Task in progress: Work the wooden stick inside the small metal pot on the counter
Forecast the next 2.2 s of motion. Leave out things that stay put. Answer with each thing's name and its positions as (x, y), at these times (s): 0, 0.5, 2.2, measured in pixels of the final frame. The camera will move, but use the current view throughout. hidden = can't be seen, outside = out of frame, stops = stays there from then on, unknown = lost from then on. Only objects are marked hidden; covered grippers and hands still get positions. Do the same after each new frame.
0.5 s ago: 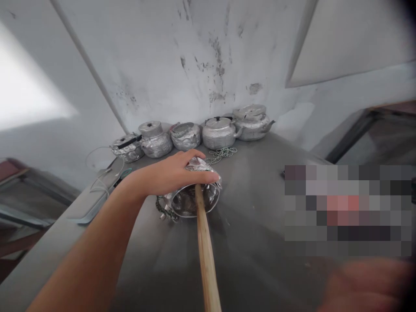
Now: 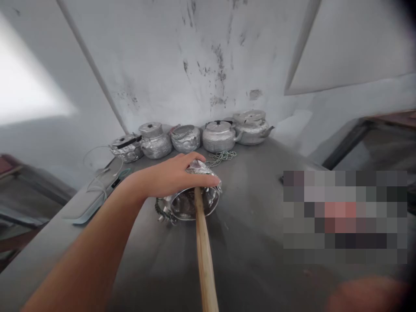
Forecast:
wooden stick: (205, 250) (205, 250) (206, 217)

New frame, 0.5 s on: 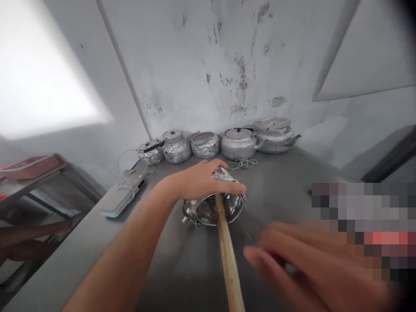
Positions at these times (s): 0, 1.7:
wooden stick: (228, 251) (229, 225)

